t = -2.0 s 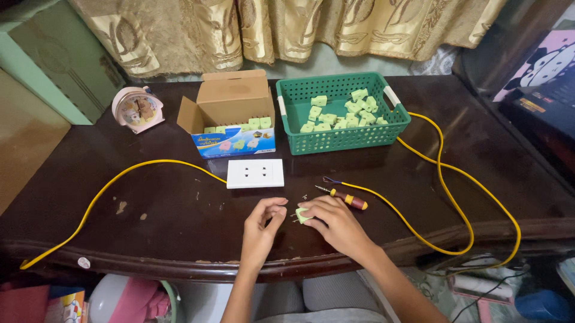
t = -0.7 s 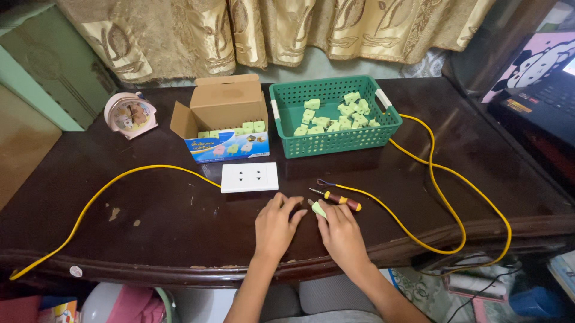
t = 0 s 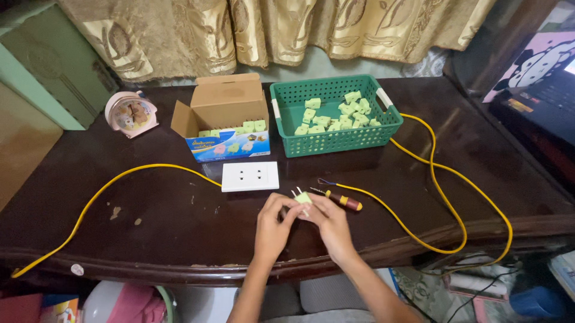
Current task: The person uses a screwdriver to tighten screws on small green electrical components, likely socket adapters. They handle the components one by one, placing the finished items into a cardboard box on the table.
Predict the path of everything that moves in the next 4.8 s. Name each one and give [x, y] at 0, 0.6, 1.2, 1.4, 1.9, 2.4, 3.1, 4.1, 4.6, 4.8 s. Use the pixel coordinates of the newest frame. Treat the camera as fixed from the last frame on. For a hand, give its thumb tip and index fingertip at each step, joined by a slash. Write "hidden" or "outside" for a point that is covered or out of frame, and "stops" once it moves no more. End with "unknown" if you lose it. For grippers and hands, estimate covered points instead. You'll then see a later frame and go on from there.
light green two-pin plug: [304, 199] [296, 200] [298, 186] [292, 185] [284, 184] [292, 183] [288, 186] stops
yellow and maroon screwdriver: [341, 199] [341, 199] [341, 199] [341, 199] [341, 199] [341, 199] [341, 199] [310, 202] stops
left hand: [303, 207]/[297, 207] [291, 200]/[287, 196] [303, 192]/[299, 185] [291, 189]/[291, 184] [283, 187]/[285, 183] [292, 189]/[291, 182] [282, 187]/[289, 184] [280, 188]/[283, 185] [287, 192]/[284, 182] [287, 193]/[284, 182]
right hand: [306, 206]/[305, 194] [300, 202]/[296, 192] [300, 208]/[303, 188] [304, 207]/[307, 189] [300, 201]/[304, 201] [300, 188]/[300, 189] [309, 181]/[319, 181] [301, 205]/[306, 198] stops

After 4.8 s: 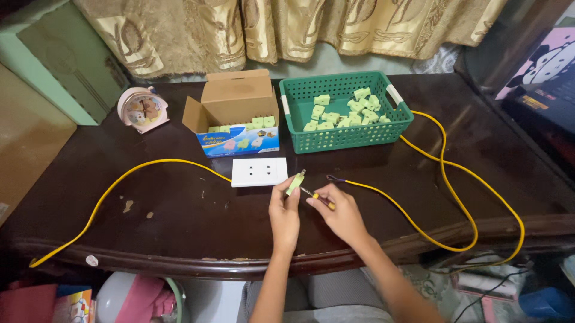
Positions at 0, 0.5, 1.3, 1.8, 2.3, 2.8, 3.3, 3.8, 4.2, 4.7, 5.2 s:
yellow and maroon screwdriver: [321, 199] [322, 204] [322, 205] [325, 205] [325, 203] [322, 206] [318, 213] [317, 212] [316, 207] [318, 207] [317, 216]
right hand: [310, 202]/[317, 196] [312, 206]/[321, 196] [311, 207]/[320, 197] [309, 204]/[316, 187] [311, 199]/[316, 195] [309, 208]/[318, 201] [306, 199]/[309, 209] [308, 192]/[307, 207] [309, 195]/[307, 211] stops

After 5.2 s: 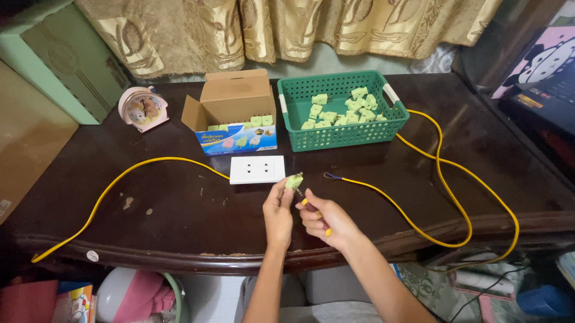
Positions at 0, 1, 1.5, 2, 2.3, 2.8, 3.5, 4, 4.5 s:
light green two-pin plug: [294, 182] [315, 196] [268, 131] [237, 112] [243, 123] stops
yellow and maroon screwdriver: [313, 212] [330, 187] [329, 192] [330, 191] [328, 191] [327, 192] [326, 191] [329, 187] [336, 188]
light green two-pin plug: hidden hidden hidden hidden hidden hidden hidden [315, 110] [316, 156]
left hand: [289, 190]/[290, 177] [325, 206]/[315, 189] [267, 153]/[258, 128] [232, 124]/[232, 109] [235, 129]/[244, 119] [261, 72]/[269, 68] [304, 130]/[305, 132] [316, 102]/[317, 104] [311, 167]/[313, 150]
right hand: [305, 189]/[305, 209] [313, 189]/[326, 195] [315, 190]/[325, 200] [315, 189]/[325, 200] [314, 190]/[321, 200] [312, 191]/[320, 201] [312, 190]/[322, 201] [316, 184]/[324, 197] [332, 183]/[325, 179]

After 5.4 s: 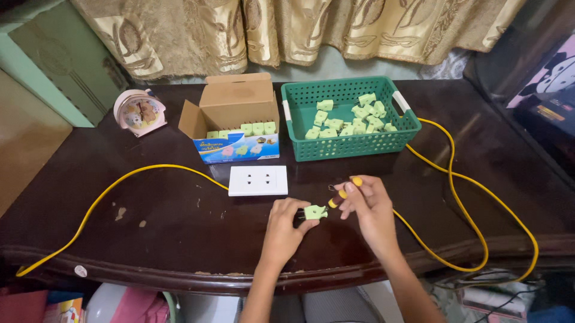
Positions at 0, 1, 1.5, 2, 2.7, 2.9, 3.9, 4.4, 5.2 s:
yellow and maroon screwdriver: [341, 196] [325, 194] [317, 195] stops
right hand: [350, 186]/[350, 182] [328, 183]/[331, 172] [322, 185]/[307, 174] [325, 177]/[313, 171] [328, 178]/[325, 176] [326, 180]/[321, 177] [323, 180]/[322, 177] [325, 180]/[320, 177] [320, 182]/[321, 179]

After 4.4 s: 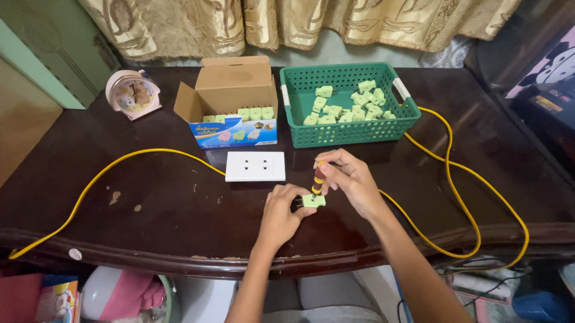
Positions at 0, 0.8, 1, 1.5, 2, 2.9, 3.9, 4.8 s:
right hand: [324, 165]/[319, 163] [319, 168]/[319, 165] [320, 168]/[317, 166] [328, 167]/[317, 153] [321, 166]/[304, 157] [315, 173]/[311, 165] [314, 175]/[308, 170] [313, 180]/[317, 171]

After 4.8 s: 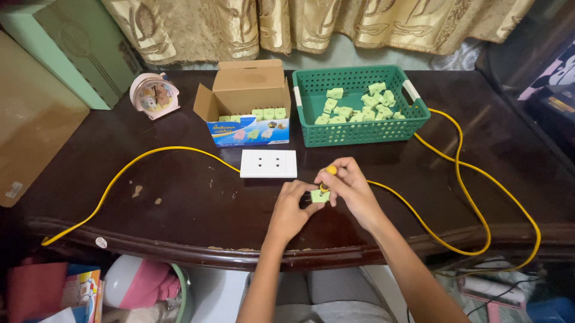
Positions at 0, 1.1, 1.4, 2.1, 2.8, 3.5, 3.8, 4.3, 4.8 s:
yellow and maroon screwdriver: [327, 180] [328, 178] [329, 175] [333, 177] [348, 177] [345, 178] [348, 178] [348, 179] [357, 172]
light green two-pin plug: [320, 196] [319, 196] [319, 196] [321, 196] [326, 208] stops
left hand: [322, 208]/[317, 190] [322, 206]/[318, 189] [322, 207]/[318, 189] [321, 207]/[316, 187] [328, 219]/[309, 172] [337, 218]/[319, 189] [338, 220]/[321, 186] [339, 221]/[323, 188] [337, 224]/[319, 187]
right hand: [326, 175]/[329, 167] [327, 170]/[328, 165] [341, 159]/[325, 154] [336, 165]/[332, 163] [361, 160]/[353, 164] [362, 165]/[354, 165] [367, 168]/[360, 169] [366, 169]/[360, 171] [359, 178]/[364, 177]

